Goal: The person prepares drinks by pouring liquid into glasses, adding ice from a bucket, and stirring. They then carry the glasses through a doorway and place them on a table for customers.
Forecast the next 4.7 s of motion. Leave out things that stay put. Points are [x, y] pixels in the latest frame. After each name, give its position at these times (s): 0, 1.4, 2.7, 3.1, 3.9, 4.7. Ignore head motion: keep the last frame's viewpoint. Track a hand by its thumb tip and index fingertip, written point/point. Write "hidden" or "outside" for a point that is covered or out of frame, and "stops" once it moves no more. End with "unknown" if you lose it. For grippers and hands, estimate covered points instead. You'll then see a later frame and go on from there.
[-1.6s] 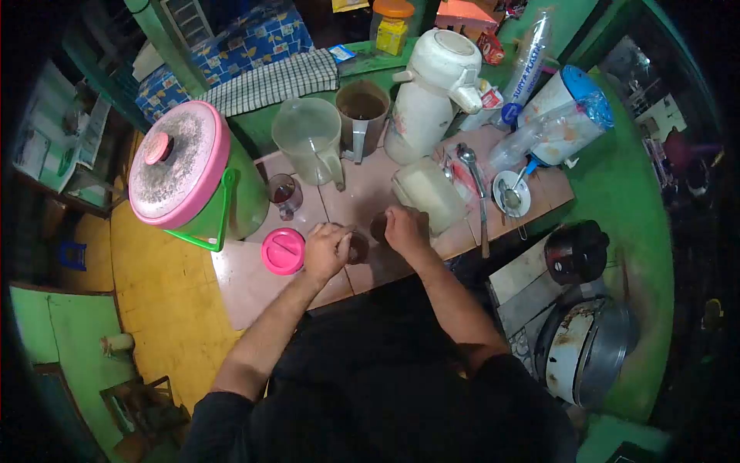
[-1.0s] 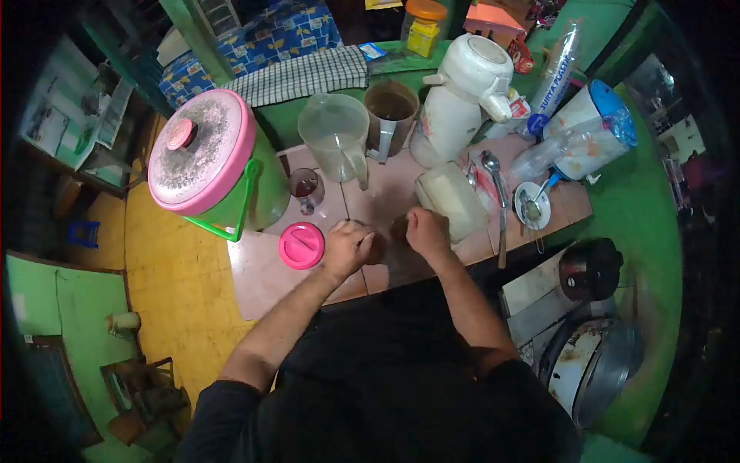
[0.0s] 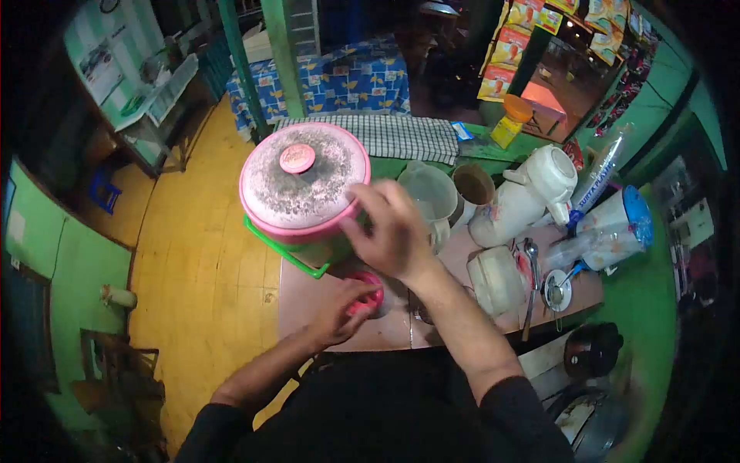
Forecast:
clear ice chunks: hidden hidden [363, 201] [439, 323] [433, 309] [432, 312]
left hand: [370, 308]/[375, 284] [262, 202]/[240, 181] [254, 203]/[244, 179] [255, 202]/[248, 179] [254, 201]/[246, 180] [257, 205]/[247, 189]
right hand: [352, 220]/[358, 185] [350, 225]/[344, 228] [368, 180]/[355, 174] [446, 302]/[435, 302] [441, 305]/[449, 301] [334, 215]/[315, 212]

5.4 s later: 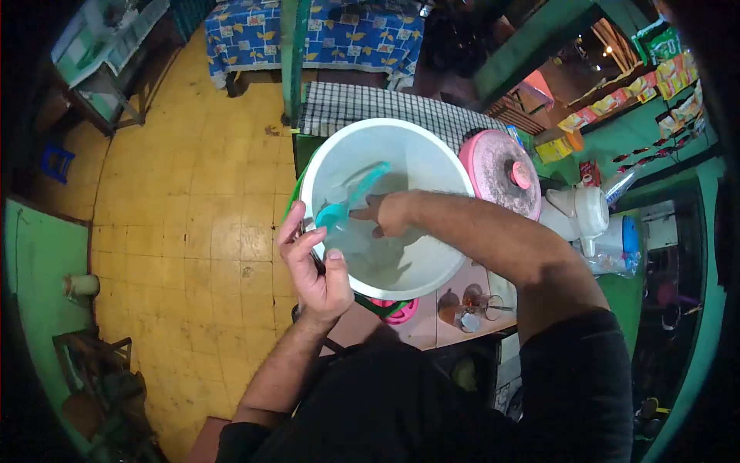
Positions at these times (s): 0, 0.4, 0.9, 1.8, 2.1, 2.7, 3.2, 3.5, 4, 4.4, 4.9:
teal plastic scoop: [350, 199] [365, 216] stops
clear ice chunk: hidden hidden hidden [386, 265] [392, 259] [425, 258] [498, 311] [489, 308] hidden hidden hidden
left hand: [333, 248]/[320, 229] [332, 247]/[320, 229] [333, 245]/[321, 228] [330, 245]/[332, 224] [326, 240]/[329, 217] [320, 238]/[328, 214] [321, 237]/[333, 212] unknown
right hand: [377, 234]/[359, 214] [374, 263]/[356, 235] [348, 255]/[356, 246] [379, 286]/[367, 275] [381, 282]/[374, 276] [407, 264]/[387, 253] [495, 318]/[493, 308] [490, 311]/[490, 298] [537, 281]/[537, 273] [411, 229]/[404, 231] [403, 227]/[394, 224]

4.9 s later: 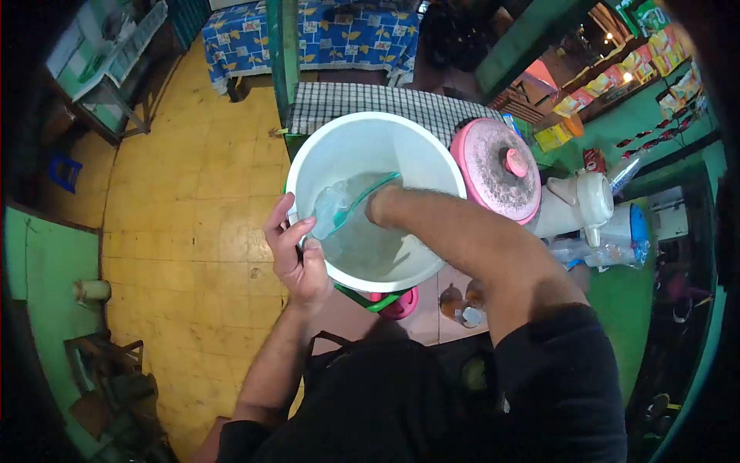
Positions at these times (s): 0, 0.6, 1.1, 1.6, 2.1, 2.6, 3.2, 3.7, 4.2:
large pink bucket lid: [497, 170] [497, 170] [497, 170] [497, 169] [383, 201] [390, 200] stops
translucent plastic pitcher: [466, 225] [466, 225] [466, 225] [466, 225] [466, 225] [472, 206] [584, 323] [517, 353] [519, 352]
clear ice chunk: hidden [447, 249] [511, 310] [511, 310] hidden hidden hidden hidden hidden
left hand: [311, 241]/[313, 221] [304, 231]/[309, 205] [300, 226]/[306, 193] [298, 217]/[293, 174] [317, 197]/[285, 157] [423, 209]/[422, 156] [414, 204]/[422, 157] stops
right hand: [398, 221]/[390, 218] [443, 267]/[425, 256] [521, 287]/[523, 279] [510, 157]/[515, 139] [523, 202]/[525, 165] [493, 217]/[481, 219] [610, 356]/[600, 354] [539, 350]/[536, 359] [539, 342]/[541, 351]

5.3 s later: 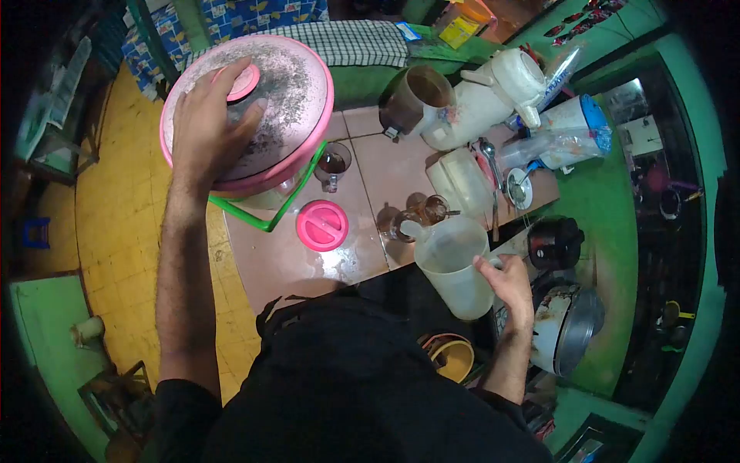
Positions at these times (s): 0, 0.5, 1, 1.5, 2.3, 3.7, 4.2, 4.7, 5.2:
translucent plastic pitcher: [456, 265] [458, 266] [456, 268] [469, 262] [553, 189] [372, 112] stops
right hand: [477, 256]/[488, 264] [476, 258]/[492, 268] [477, 261]/[487, 269] [492, 251]/[496, 265] [598, 251]/[586, 231] [453, 203]/[451, 202] stops

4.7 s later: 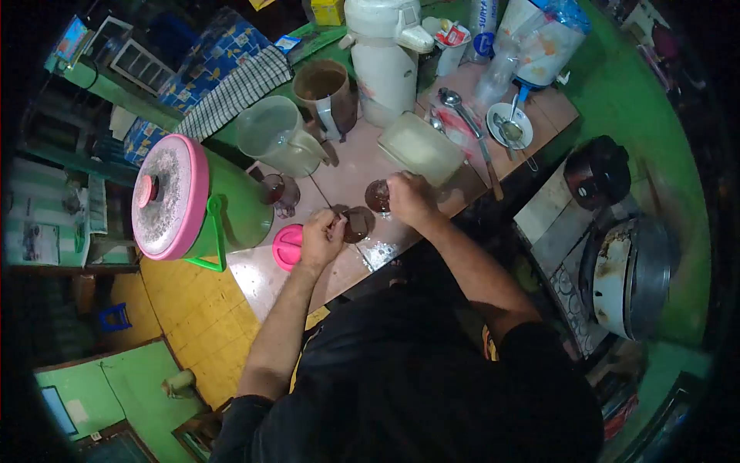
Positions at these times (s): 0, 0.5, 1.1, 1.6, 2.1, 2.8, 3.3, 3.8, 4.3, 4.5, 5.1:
glass of tea: [357, 223] [357, 223] [357, 223] [357, 223] [357, 223] [342, 235] [200, 356] [125, 388] [112, 344] [121, 326] [103, 211]
glass of tea: [379, 196] [379, 196] [379, 196] [379, 196] [379, 196] [387, 203] [316, 276] [154, 345] [121, 291] [118, 268] [110, 200]
metal teaspoon: [346, 218] [345, 218] [343, 217] [344, 217] [339, 222] [238, 298] [180, 346] [107, 378] [105, 348] [116, 332] [99, 214]
metal teaspoon: [385, 189] [385, 189] [385, 188] [385, 189] [391, 191] [369, 223] [344, 259] [137, 337] [123, 280] [121, 257] [116, 193]
left hand: [342, 217]/[336, 220] [343, 219]/[336, 221] [340, 216]/[333, 220] [340, 217]/[333, 220] [331, 225]/[321, 218] [358, 246]/[338, 219] [220, 360]/[188, 336] [126, 396]/[111, 364] [119, 347]/[107, 333] [127, 325]/[118, 318] [108, 218]/[104, 200]
right hand: [391, 180]/[393, 180] [390, 180]/[392, 181] [391, 181]/[393, 181] [391, 183]/[392, 182] [393, 194]/[397, 180] [376, 219]/[384, 188] [317, 299]/[325, 239] [160, 357]/[144, 304] [132, 306]/[120, 275] [126, 282]/[120, 254] [112, 211]/[119, 187]

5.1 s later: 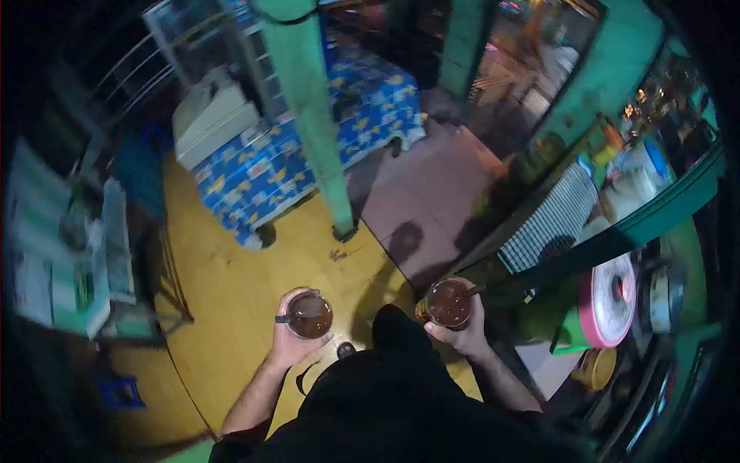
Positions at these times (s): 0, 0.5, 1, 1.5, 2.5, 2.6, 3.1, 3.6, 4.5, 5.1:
glass of tea: [309, 315] [412, 114] [447, 52] [485, 29] [509, 43] [512, 45] [524, 61] [535, 62] [553, 54] [570, 58]
glass of tea: [447, 303] [480, 174] [529, 119] [537, 86] [533, 69] [536, 72] [547, 87] [555, 84] [573, 68] [589, 78]
metal teaspoon: [286, 319] hidden hidden hidden [504, 42] [507, 44] [519, 60] [531, 61] [550, 53] [567, 56]
metal teaspoon: [472, 292] [501, 171] [541, 118] [548, 88] [540, 69] [542, 72] [554, 86] [560, 85] [577, 69] [592, 78]
left hand: [333, 332]/[306, 290] [418, 136]/[411, 106] [451, 65]/[447, 52] [487, 36]/[488, 34] [509, 48]/[511, 47] [513, 52]/[514, 48] [525, 67]/[524, 61] [536, 66]/[535, 62] [554, 58]/[551, 54] [570, 61]/[569, 58]
right hand: [429, 325]/[452, 278] [465, 176]/[486, 160] [521, 112]/[537, 119] [537, 82]/[542, 88] [529, 64]/[538, 71] [530, 67]/[540, 72] [543, 85]/[551, 85] [552, 82]/[558, 84] [571, 68]/[574, 68] [587, 76]/[591, 78]

